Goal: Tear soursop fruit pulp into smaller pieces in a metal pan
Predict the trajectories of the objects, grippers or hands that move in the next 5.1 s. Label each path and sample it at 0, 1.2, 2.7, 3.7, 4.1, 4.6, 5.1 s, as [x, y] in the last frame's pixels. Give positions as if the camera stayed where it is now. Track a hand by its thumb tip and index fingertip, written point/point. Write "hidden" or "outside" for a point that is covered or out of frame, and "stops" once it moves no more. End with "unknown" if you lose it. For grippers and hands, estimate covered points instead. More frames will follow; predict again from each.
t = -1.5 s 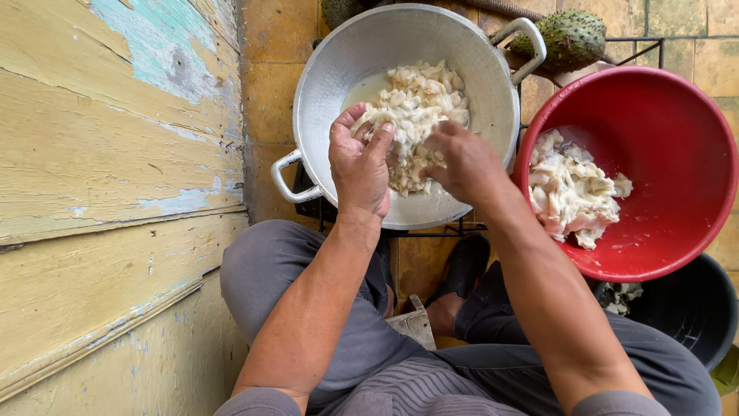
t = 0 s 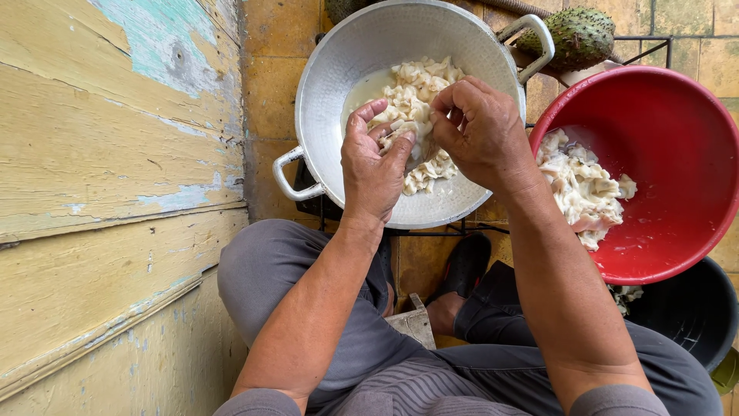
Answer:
clump of white soursop pulp: [406, 135] [394, 131] [402, 132] [396, 131] [395, 133] [394, 131] [391, 128]
left hand: [411, 142]/[386, 104] [390, 129]/[361, 105] [399, 133]/[365, 101] [398, 134]/[360, 97] [390, 132]/[352, 100] [395, 134]/[356, 97] [376, 126]/[341, 103]
right hand: [439, 121]/[441, 118] [418, 127]/[413, 110] [431, 117]/[424, 111] [419, 125]/[418, 118] [437, 123]/[432, 115] [418, 119]/[413, 118] [434, 117]/[418, 117]

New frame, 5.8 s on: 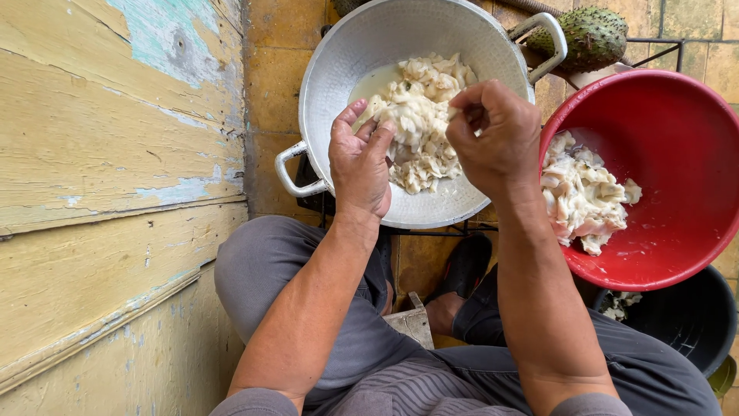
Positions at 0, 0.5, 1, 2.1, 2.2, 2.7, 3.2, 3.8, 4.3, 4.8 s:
clump of white soursop pulp: [400, 121] [403, 122] [411, 124] [413, 117] [411, 116] [409, 121] [412, 132] stops
left hand: [385, 124]/[358, 103] [396, 123]/[362, 98] [402, 127]/[373, 100] [390, 120]/[370, 101] [389, 121]/[370, 101] [401, 135]/[380, 106] [414, 142]/[389, 101] [408, 138]/[400, 116] [410, 134]/[391, 108] [407, 135]/[382, 106]
right hand: [466, 115]/[459, 112] [455, 122]/[452, 120] [464, 110]/[457, 109] [439, 118]/[446, 103] [438, 124]/[443, 107] [466, 108]/[463, 106] [432, 126]/[432, 127] [422, 131]/[430, 123] [441, 123]/[437, 118] [432, 131]/[429, 128]

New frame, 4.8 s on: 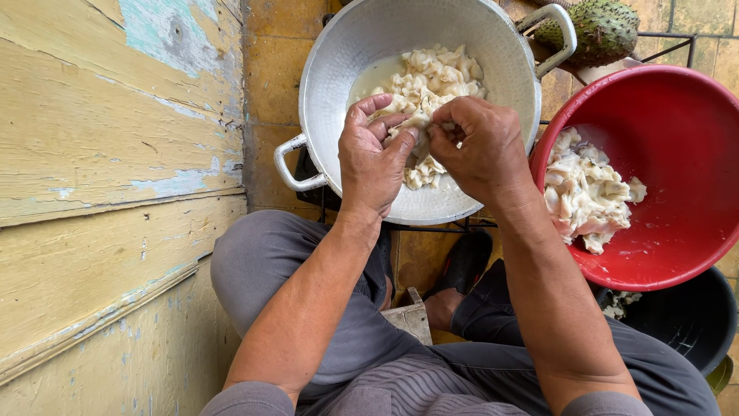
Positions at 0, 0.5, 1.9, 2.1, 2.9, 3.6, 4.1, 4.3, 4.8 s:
left hand: [412, 130]/[386, 99] [413, 134]/[384, 90] [410, 129]/[392, 90] [408, 129]/[390, 93] [398, 124]/[372, 101] [406, 125]/[365, 91] [408, 127]/[368, 92] [407, 130]/[366, 93] [410, 132]/[373, 92]
right hand: [437, 126]/[435, 123] [432, 128]/[436, 109] [427, 125]/[426, 118] [439, 119]/[435, 115] [464, 123]/[450, 125] [427, 118]/[427, 124] [424, 124]/[427, 126] [425, 122]/[430, 130] [440, 128]/[435, 106]

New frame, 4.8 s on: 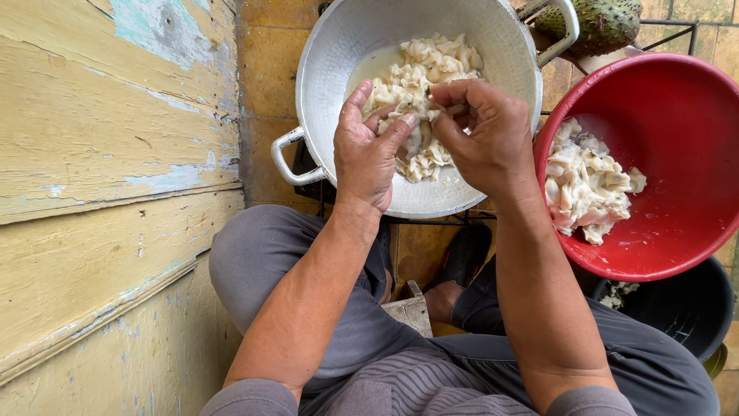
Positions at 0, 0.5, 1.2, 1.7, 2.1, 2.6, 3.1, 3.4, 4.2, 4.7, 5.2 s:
left hand: [408, 124]/[370, 84] [407, 120]/[361, 86] [392, 118]/[355, 90] [405, 125]/[368, 81] [404, 124]/[363, 82] [404, 119]/[363, 79] [398, 118]/[358, 84] [397, 115]/[354, 82] [389, 113]/[355, 86] [377, 106]/[337, 90] [379, 111]/[339, 91]
right hand: [439, 119]/[434, 96] [463, 113]/[455, 107] [465, 112]/[450, 118] [430, 108]/[432, 94] [430, 104]/[430, 104] [424, 113]/[421, 106] [429, 93]/[432, 98] [414, 113]/[424, 99] [435, 97]/[435, 105] [429, 111]/[430, 107] [425, 101]/[429, 99]

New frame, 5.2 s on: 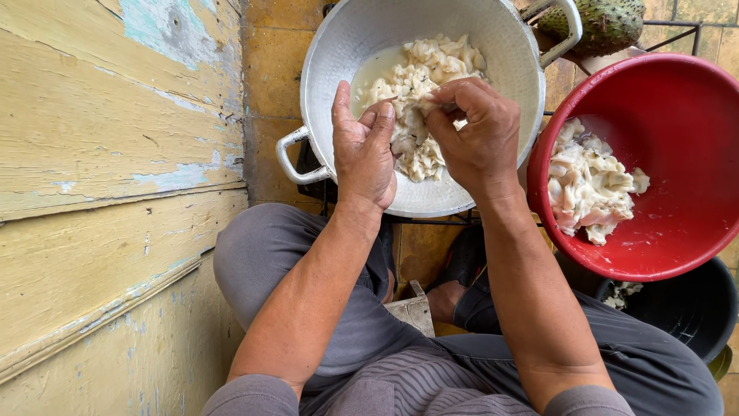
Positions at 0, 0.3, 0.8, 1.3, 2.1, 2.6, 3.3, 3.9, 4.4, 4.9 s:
clump of white soursop pulp: [410, 113] [409, 103] [409, 105] [406, 107] [404, 114] [407, 116] [407, 127] [407, 123] [396, 94] [396, 96]
left hand: [382, 110]/[343, 90] [374, 108]/[346, 82] [372, 105]/[349, 82] [399, 121]/[339, 86] [389, 129]/[353, 84] [395, 129]/[355, 84] [395, 131]/[357, 91] [408, 124]/[363, 87] [376, 102]/[336, 70] [366, 102]/[338, 74]
right hand: [428, 100]/[432, 98] [462, 101]/[473, 96] [435, 120]/[441, 100] [437, 123]/[436, 107] [437, 113]/[440, 117] [425, 131]/[422, 126] [422, 125]/[417, 122] [416, 113]/[423, 113] [526, 85]/[515, 101] [498, 75]/[499, 78]

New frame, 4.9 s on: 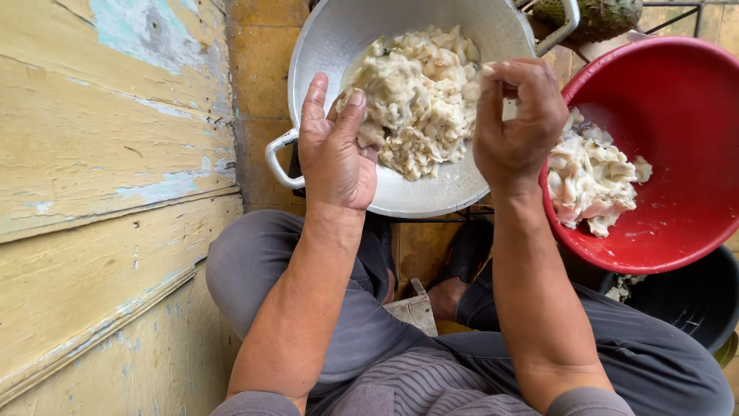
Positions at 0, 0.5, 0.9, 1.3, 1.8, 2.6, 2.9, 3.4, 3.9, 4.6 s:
clump of white soursop pulp: [386, 95] [405, 107] [406, 104] [403, 106] [413, 108] [395, 95] [391, 95] [394, 92] [384, 102] [383, 111]
left hand: [355, 103]/[325, 74] [367, 104]/[347, 89] [404, 120]/[337, 89] [400, 124]/[328, 90] [400, 125]/[347, 88] [396, 114]/[320, 92] [392, 112]/[323, 89] [365, 112]/[331, 81] [384, 120]/[342, 83] [322, 105]/[361, 78]
right hand: [488, 70]/[490, 73] [470, 121]/[439, 104] [437, 111]/[448, 95] [437, 106]/[437, 88] [461, 99]/[472, 84] [431, 123]/[437, 114] [463, 102]/[458, 106] [447, 120]/[447, 91] [398, 113]/[394, 104] [390, 145]/[379, 125]

